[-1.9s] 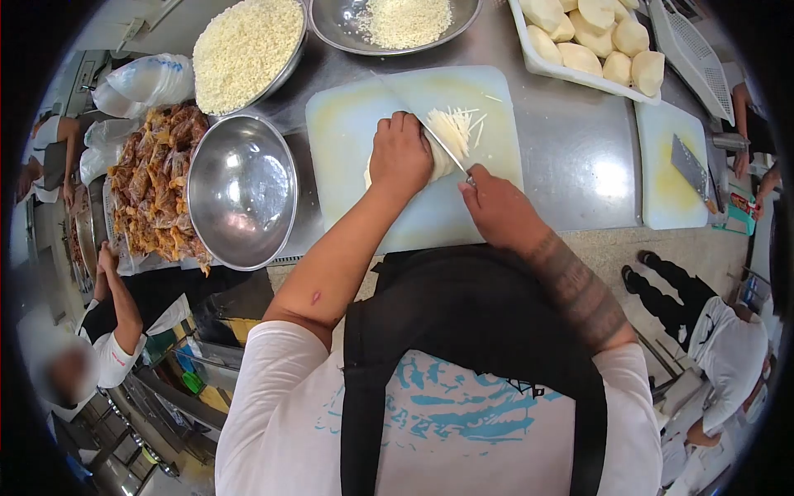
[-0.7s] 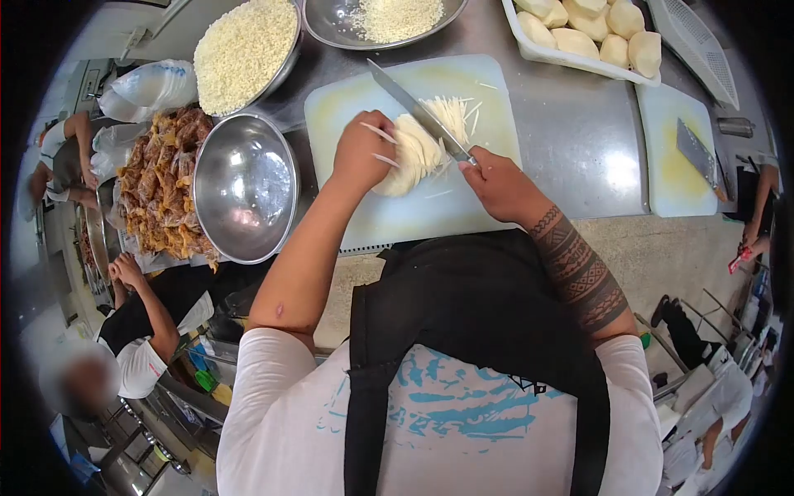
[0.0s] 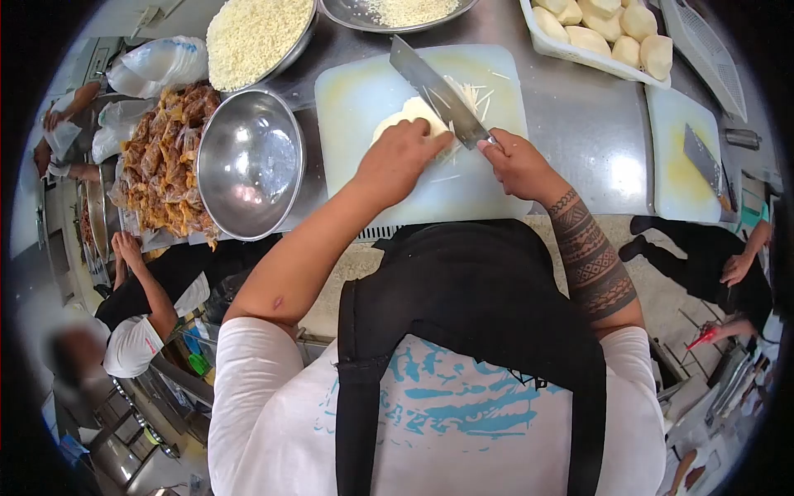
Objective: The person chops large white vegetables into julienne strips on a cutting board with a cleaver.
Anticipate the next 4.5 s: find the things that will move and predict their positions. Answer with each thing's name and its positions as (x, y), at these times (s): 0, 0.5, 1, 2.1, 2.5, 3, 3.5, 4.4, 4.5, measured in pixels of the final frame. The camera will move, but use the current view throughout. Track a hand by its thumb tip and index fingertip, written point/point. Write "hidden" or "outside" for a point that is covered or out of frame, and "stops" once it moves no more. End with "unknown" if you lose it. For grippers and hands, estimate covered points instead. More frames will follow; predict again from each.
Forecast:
steel cleaver: (443, 97) (439, 95) (442, 97) (451, 112) (448, 123) (448, 126) (448, 121) (443, 106) (439, 105)
left hand: (424, 156)/(443, 134) (445, 138)/(450, 132) (440, 178)/(439, 171) (430, 96)/(438, 85) (439, 107)/(438, 103) (450, 102)/(451, 102) (488, 96)/(494, 99) (404, 97)/(398, 83) (410, 115)/(409, 106)
right hand: (481, 145)/(492, 156) (488, 139)/(500, 153) (483, 146)/(493, 156) (484, 154)/(495, 158) (474, 165)/(485, 161) (473, 166)/(485, 161) (476, 167)/(488, 164) (480, 158)/(489, 159) (478, 157)/(487, 155)

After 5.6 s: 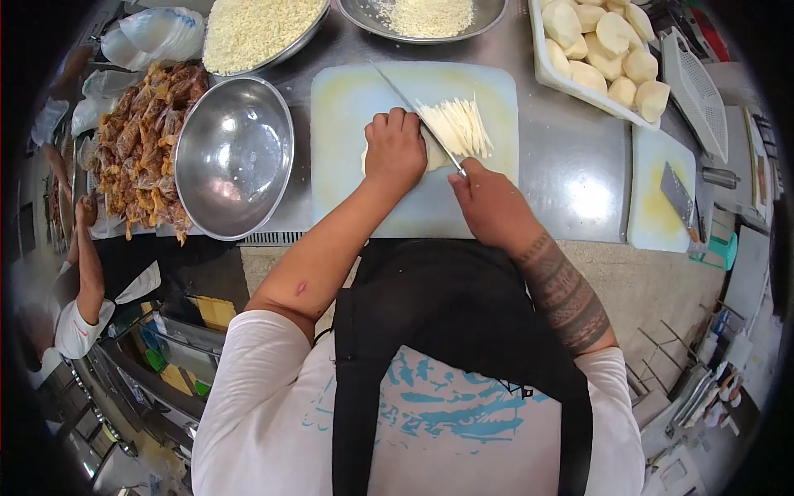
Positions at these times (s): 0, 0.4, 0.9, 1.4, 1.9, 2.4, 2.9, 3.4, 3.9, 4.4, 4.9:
steel cleaver: (426, 124) (424, 129) (418, 124) (411, 122) (413, 129) (410, 129) (406, 130) (406, 134) (399, 134) (394, 134) (386, 130)
left hand: (416, 135)/(414, 125) (415, 133)/(412, 123) (403, 136)/(404, 124) (403, 133)/(402, 125) (401, 136)/(399, 122) (400, 135)/(397, 122) (397, 135)/(396, 125) (392, 140)/(392, 130) (391, 140)/(390, 130) (388, 140)/(386, 129) (383, 148)/(382, 134)
right hand: (456, 178)/(470, 180) (452, 182)/(464, 185) (449, 181)/(463, 183) (448, 188)/(461, 186) (445, 186)/(459, 186) (444, 182)/(457, 181) (439, 187)/(452, 187) (438, 190)/(451, 190) (433, 194)/(447, 194) (430, 194)/(444, 194) (425, 199)/(440, 196)

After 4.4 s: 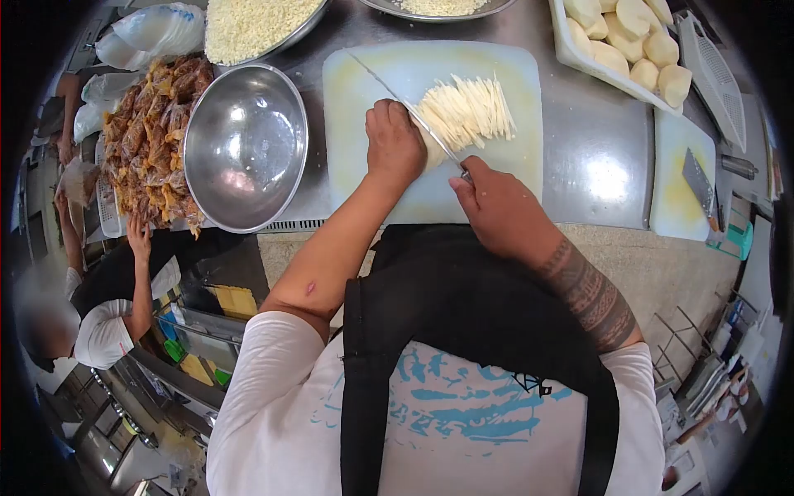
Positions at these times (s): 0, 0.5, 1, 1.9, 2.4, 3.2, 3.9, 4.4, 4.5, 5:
steel cleaver: (414, 117) (406, 113) (406, 120) (408, 121) (430, 94) (441, 110) (549, 139) (533, 110) (529, 108) (521, 73)
left hand: (408, 123)/(405, 111) (402, 131)/(401, 117) (401, 129)/(399, 118) (400, 128)/(397, 119) (373, 119)/(371, 111) (450, 103)/(456, 100) (456, 66)/(451, 60) (458, 59)/(452, 55) (464, 78)/(463, 75) (442, 91)/(445, 84)
right hand: (455, 180)/(469, 179) (451, 185)/(465, 181) (448, 184)/(463, 181) (449, 186)/(464, 185) (480, 168)/(500, 183) (473, 171)/(490, 164) (554, 231)/(561, 240) (536, 183)/(541, 199) (536, 182)/(542, 198) (558, 151)/(559, 143)

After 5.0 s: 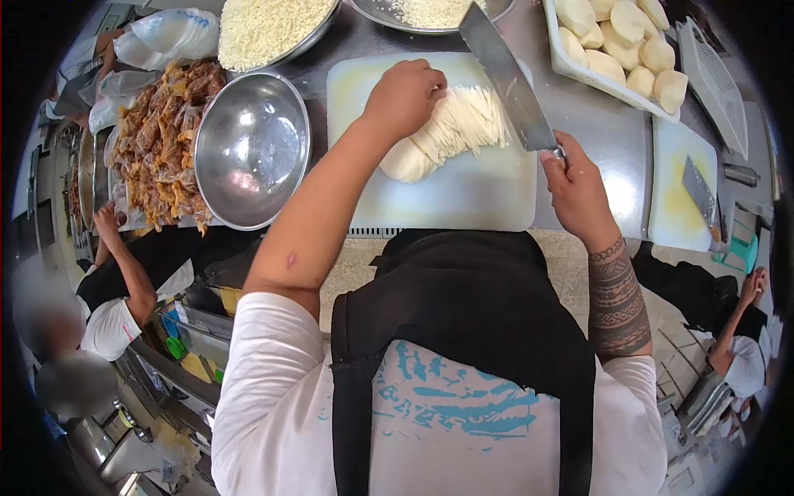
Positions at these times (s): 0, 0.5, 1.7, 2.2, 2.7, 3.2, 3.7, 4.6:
steel cleaver: (509, 81) (398, 135) (388, 135) (388, 135) (401, 129) (392, 127) (391, 132) (390, 140)
left hand: (436, 100)/(439, 93) (402, 170)/(392, 136) (403, 170)/(390, 141) (406, 169)/(389, 141) (406, 168)/(399, 139) (404, 163)/(399, 138) (408, 164)/(398, 138) (407, 160)/(394, 152)
right hand: (544, 155)/(547, 149) (455, 200)/(463, 184) (434, 190)/(442, 181) (434, 195)/(442, 186) (449, 187)/(457, 178) (439, 185)/(450, 177) (438, 188)/(448, 179) (436, 191)/(445, 184)

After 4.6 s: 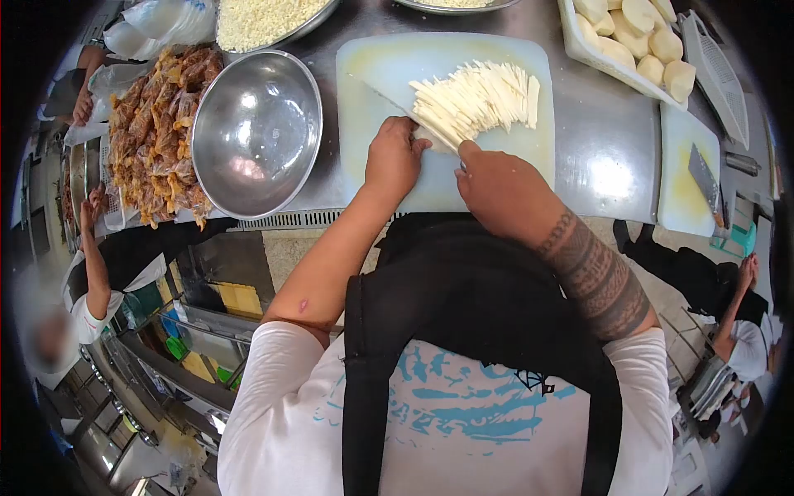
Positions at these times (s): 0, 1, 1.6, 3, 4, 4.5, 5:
steel cleaver: (414, 118) (403, 121) (397, 119) (476, 115) (531, 101) (577, 145) (593, 125)
left hand: (426, 140)/(412, 132) (416, 141)/(412, 134) (412, 143)/(411, 139) (451, 83)/(463, 78) (513, 11)/(510, 11) (534, 90)/(538, 99) (506, 48)/(514, 49)
right hand: (464, 172)/(472, 165) (458, 171)/(466, 162) (447, 172)/(459, 164) (509, 168)/(521, 162) (546, 183)/(554, 189) (564, 208)/(559, 222) (585, 203)/(585, 210)

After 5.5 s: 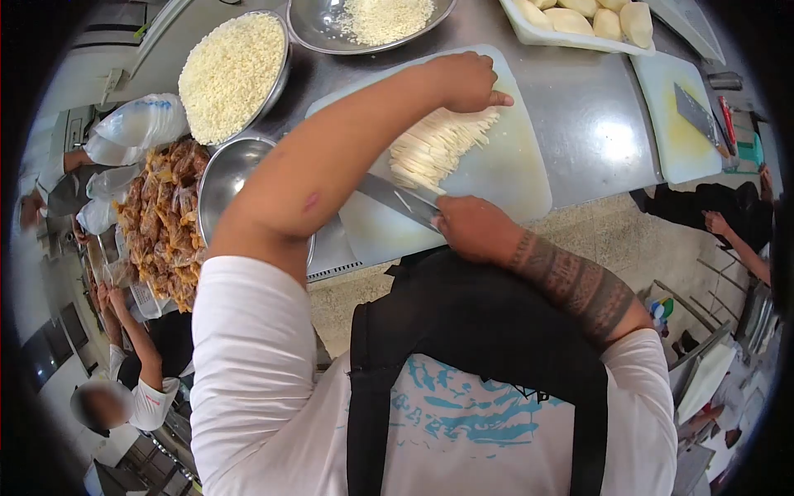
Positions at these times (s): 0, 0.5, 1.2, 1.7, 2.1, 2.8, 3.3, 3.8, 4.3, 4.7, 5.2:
steel cleaver: (387, 195) (420, 165) (472, 169) (527, 80) (469, 118) (486, 114) (522, 97) (520, 105) (509, 101) (484, 110) (473, 107)
pile of white vegetable slices and strips: (439, 139) (448, 134) (446, 122) (453, 127) (449, 132) (439, 140) (428, 146) (428, 144) (430, 141) (430, 144) (429, 152)
left hand: (508, 100)/(483, 84) (483, 108)/(450, 106) (402, 51)/(422, 91) (477, 138)/(436, 100) (455, 167)/(414, 100) (459, 181)/(394, 120) (519, 187)/(516, 140) (474, 192)/(480, 150) (446, 160)/(413, 122) (419, 160)/(390, 117) (423, 112)/(398, 93)
right hand: (436, 222)/(447, 217) (468, 192)/(479, 189) (542, 144)/(547, 132) (570, 148)/(562, 123) (510, 187)/(501, 156) (538, 184)/(525, 151) (542, 154)/(536, 140) (543, 172)/(540, 140) (536, 176)/(533, 143) (523, 186)/(516, 147) (516, 182)/(512, 150)

